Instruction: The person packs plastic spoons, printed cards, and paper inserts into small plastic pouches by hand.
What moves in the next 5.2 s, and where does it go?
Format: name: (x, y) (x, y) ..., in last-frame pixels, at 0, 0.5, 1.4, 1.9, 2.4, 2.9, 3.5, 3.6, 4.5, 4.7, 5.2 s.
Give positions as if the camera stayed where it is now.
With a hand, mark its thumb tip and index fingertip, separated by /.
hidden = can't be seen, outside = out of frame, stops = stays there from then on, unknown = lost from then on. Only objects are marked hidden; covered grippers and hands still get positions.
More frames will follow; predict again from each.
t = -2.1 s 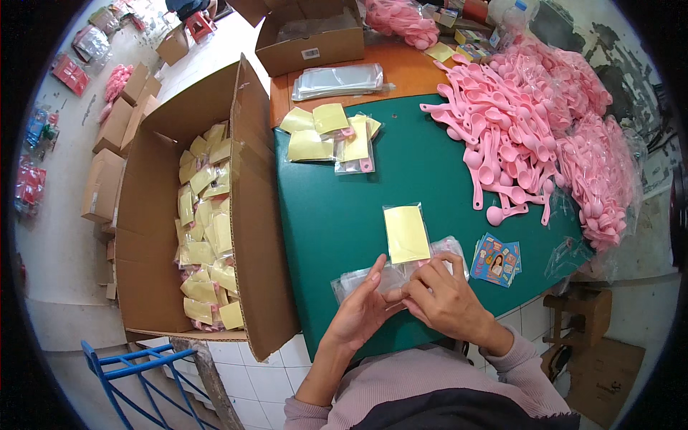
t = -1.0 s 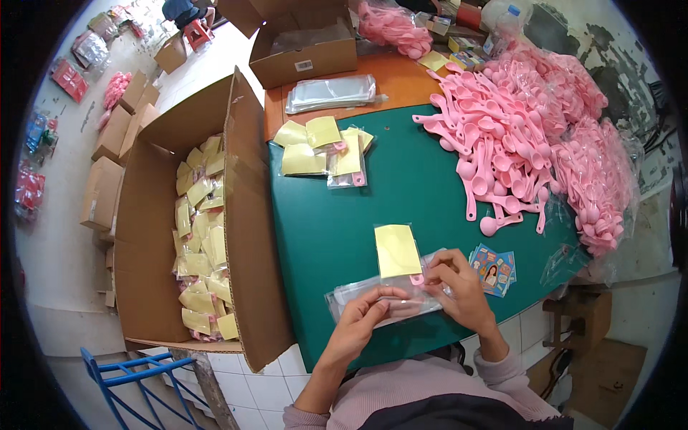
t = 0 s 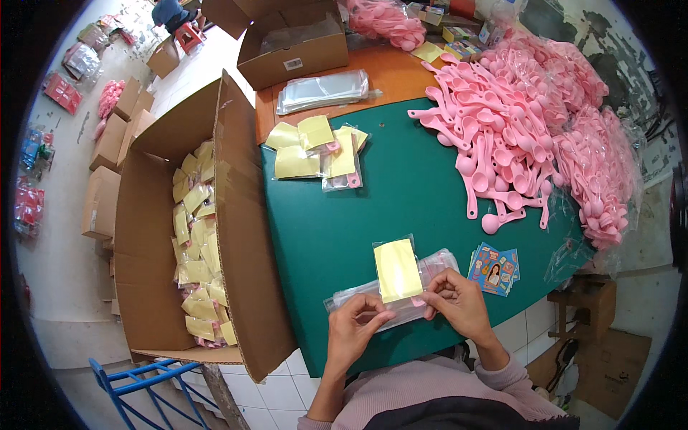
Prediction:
packed pouch with yellow card and spoon: (399, 275) (396, 279) (328, 186) stops
clear plastic pouch: hidden (395, 289) (398, 289) (391, 288) (391, 292) (391, 305) (390, 296) (392, 300) (401, 308) (407, 313) (408, 296)
pink plastic spoon: (501, 219) (501, 219) (500, 212) (462, 255) (432, 272) (385, 316) (371, 316) (375, 318) (398, 325) (402, 327) (400, 304)
printed card with yellow back: (493, 270) (493, 270) (493, 270) (493, 270) (493, 270) (493, 270) (499, 247) (482, 251) (432, 302) (425, 301) (408, 290)
left hand: (389, 312)/(382, 312) (389, 313)/(382, 294) (401, 274)/(397, 266) (395, 279)/(388, 269) (398, 286)/(397, 261) (399, 285)/(412, 290) (383, 278)/(405, 281) (390, 280)/(411, 285) (412, 300)/(419, 291) (420, 307)/(420, 265) (377, 305)/(375, 270)
right hand: (423, 295)/(430, 292) (422, 300)/(418, 277) (507, 224)/(506, 204) (493, 252)/(491, 240) (451, 261)/(456, 240) (430, 347)/(410, 299) (510, 260)/(511, 244) (491, 261)/(495, 238) (455, 304)/(442, 292) (428, 310)/(417, 292) (431, 293)/(438, 281)

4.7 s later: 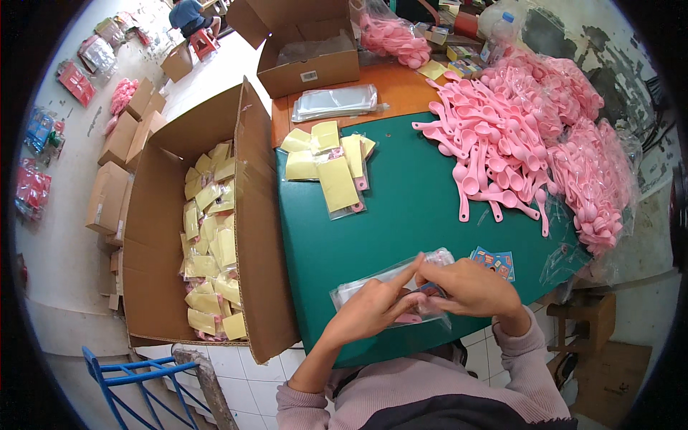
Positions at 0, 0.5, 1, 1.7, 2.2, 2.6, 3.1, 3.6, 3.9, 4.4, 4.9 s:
clear plastic pouch: (409, 305) (410, 289) (420, 262) (394, 263) (393, 263) (394, 269) (395, 263) (391, 281) (389, 281) stops
pink plastic spoon: (404, 317) (402, 295) (420, 265) (408, 277) (407, 277) (408, 284) (406, 281) (401, 298) (398, 300) (392, 300) (391, 302)
printed card with yellow back: (426, 293) (409, 283) (405, 250) (391, 254) (391, 253) (392, 260) (395, 253) (391, 268) (389, 270) stops
left hand: (422, 299)/(422, 260) (381, 296)/(379, 263) (377, 287)/(346, 246) (374, 311)/(371, 285) (377, 313)/(373, 288) (389, 313)/(382, 282) (382, 302)/(391, 296) (367, 320)/(374, 303) (376, 324)/(380, 309) (402, 342)/(403, 326) (384, 333)/(385, 329)
right hand: (429, 302)/(418, 284) (431, 285)/(438, 275) (434, 268)/(440, 259) (401, 327)/(397, 314) (401, 326)/(401, 314) (397, 331)/(401, 321) (553, 191)/(556, 184) (418, 308)/(419, 296) (402, 319)/(398, 305) (407, 313)/(407, 302) (399, 319)/(392, 304)

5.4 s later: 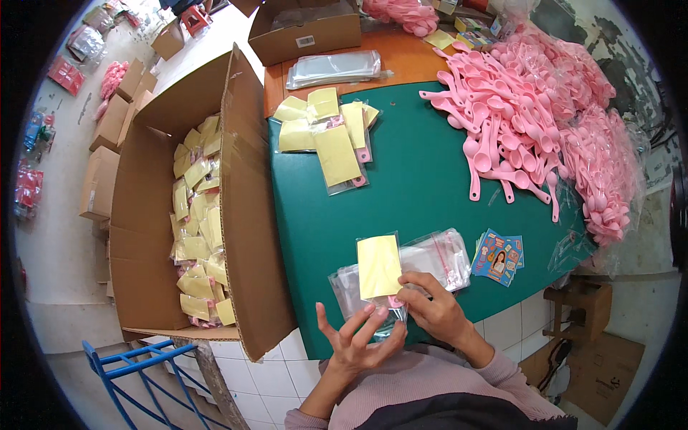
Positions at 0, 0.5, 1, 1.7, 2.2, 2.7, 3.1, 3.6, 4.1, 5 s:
clear plastic pouch: (381, 277) (392, 277) (395, 284) (372, 191) (344, 148) stops
pink plastic spoon: (393, 297) (405, 293) (411, 311) (395, 224) hidden hidden hidden hidden hidden hidden
printed card with yellow back: (378, 267) (389, 263) (394, 280) (369, 189) (342, 145) stops
clear plastic pouch: hidden hidden hidden (406, 275) (401, 271) (391, 254) (399, 264) (407, 272) (397, 252) (415, 274)
pink plastic spoon: (472, 168) (472, 168) (472, 168) (472, 168) (468, 185) (459, 249) (458, 241) (433, 265) (391, 271) (410, 288)
printed card with yellow back: (496, 258) (496, 258) (496, 258) (496, 258) hidden hidden hidden hidden (494, 255) (435, 253)
left hand: (398, 331)/(395, 332) (370, 315)/(373, 309) (389, 327)/(385, 323) (373, 245)/(346, 199) (410, 253)/(404, 243) (393, 245)/(385, 237) (409, 257)/(403, 234) (425, 265)/(432, 270) (398, 232)/(415, 238) (431, 261)/(432, 244)
right hand: (402, 304)/(397, 291) (413, 310)/(413, 301) (420, 311)/(422, 308) (441, 255)/(445, 226) (487, 198)/(494, 185) (478, 237)/(491, 226) (490, 228)/(509, 221) (473, 243)/(473, 234) (505, 267)/(516, 239) (451, 251)/(443, 236)

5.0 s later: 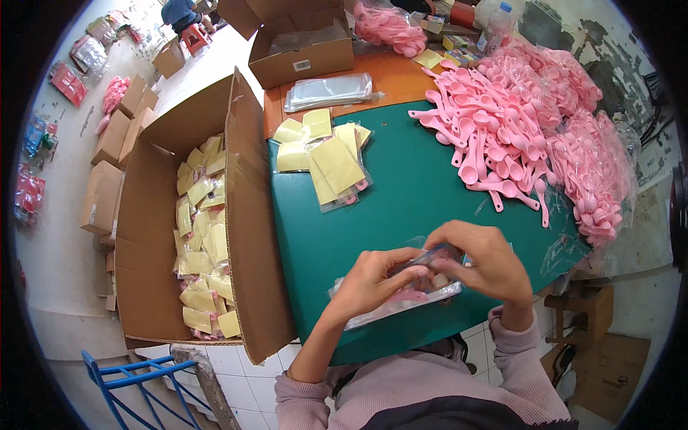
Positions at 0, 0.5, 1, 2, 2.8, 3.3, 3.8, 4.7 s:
clear plastic pouch: (406, 279) (417, 280) (418, 261) (386, 265) (396, 277) (395, 272) (394, 275) (377, 160)
pink plastic spoon: (403, 295) (415, 288) (429, 274) (395, 277) (408, 286) (411, 295) (410, 298) (385, 182)
printed card with yellow back: (426, 261) (419, 272) (404, 244) (386, 247) (392, 259) (394, 266) (393, 269) (377, 156)
left hand: (422, 269)/(423, 253) (389, 293)/(387, 253) (380, 290)/(369, 259) (373, 299)/(357, 271) (376, 314)/(375, 297) (382, 311)/(380, 308) (380, 308)/(374, 294) (402, 265)/(396, 250)
right hand: (439, 257)/(431, 244) (440, 272)/(452, 265) (429, 286)/(432, 261) (424, 346)/(421, 336) (415, 307)/(419, 295) (416, 299)/(421, 299) (418, 300)/(416, 284) (473, 200)/(470, 188)

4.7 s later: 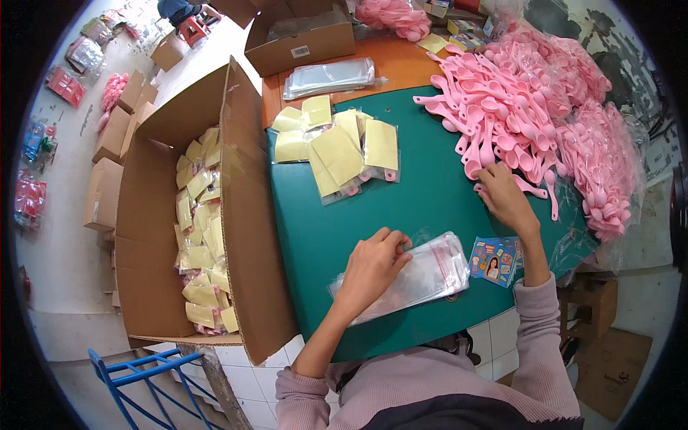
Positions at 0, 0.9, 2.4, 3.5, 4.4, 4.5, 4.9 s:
clear plastic pouch: (403, 274) (401, 265) (385, 282) (407, 275) (391, 246) (389, 247) (381, 254)
pink plastic spoon: (497, 181) (428, 247) (380, 282) (410, 282) (409, 257) (405, 259) (396, 267)
printed card with yellow back: (492, 261) hidden (436, 252) (414, 264) (385, 235) (383, 235) (378, 240)
left hand: (407, 258)/(401, 242) (409, 254)/(412, 234) (398, 247)/(405, 247) (382, 288)/(372, 232) (382, 298)/(370, 270) (380, 295)/(364, 267) (381, 285)/(362, 253)
right hand: (480, 191)/(477, 178) (451, 225)/(454, 213) (451, 237)/(441, 223) (441, 263)/(447, 258) (410, 310)/(408, 301) (408, 309)/(406, 301) (422, 309)/(420, 300)

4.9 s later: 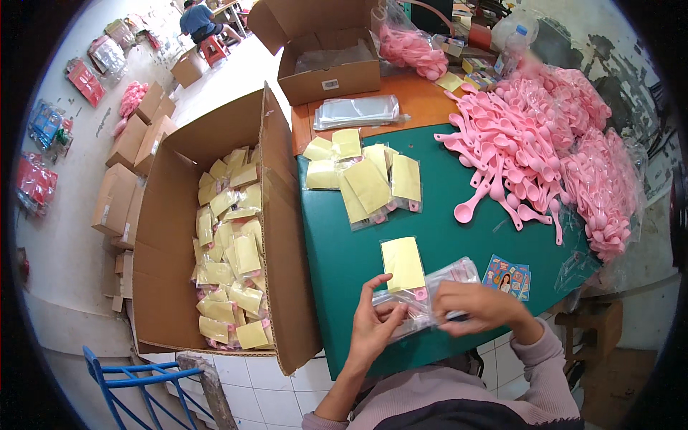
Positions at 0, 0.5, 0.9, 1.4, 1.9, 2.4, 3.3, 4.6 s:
clear plastic pouch: (405, 277) (408, 265) (411, 258) (402, 252) (400, 251) (372, 192) (364, 179) (364, 179)
pink plastic spoon: (419, 289) (421, 270) (426, 268) (422, 268) (419, 267) (397, 207) (382, 195) (382, 195)
printed card with yellow back: (403, 264) (402, 247) (406, 243) (400, 246) (398, 247) (369, 188) (361, 174) (361, 174)
clear plastic pouch: hidden hidden hidden hidden hidden (422, 301) (405, 261) (412, 255)
pink plastic spoon: (474, 200) (474, 200) (474, 200) (474, 200) (474, 200) (474, 200) (445, 217) (391, 279)
printed card with yellow back: (503, 278) (503, 278) (503, 278) (503, 278) (503, 278) (503, 278) (503, 278) (497, 260)
left hand: (404, 306)/(387, 277) (404, 296)/(410, 284) (399, 296)/(406, 284) (400, 291)/(394, 287) (394, 281)/(382, 275) (376, 229)/(359, 200) (405, 245)/(398, 231) (400, 231)/(415, 238)
right hand: (443, 326)/(443, 318) (484, 275)/(480, 228) (437, 289)/(437, 277) (430, 274)/(431, 273) (427, 264)/(429, 255) (457, 230)/(446, 207) (471, 202)/(472, 192) (500, 290)/(513, 246)

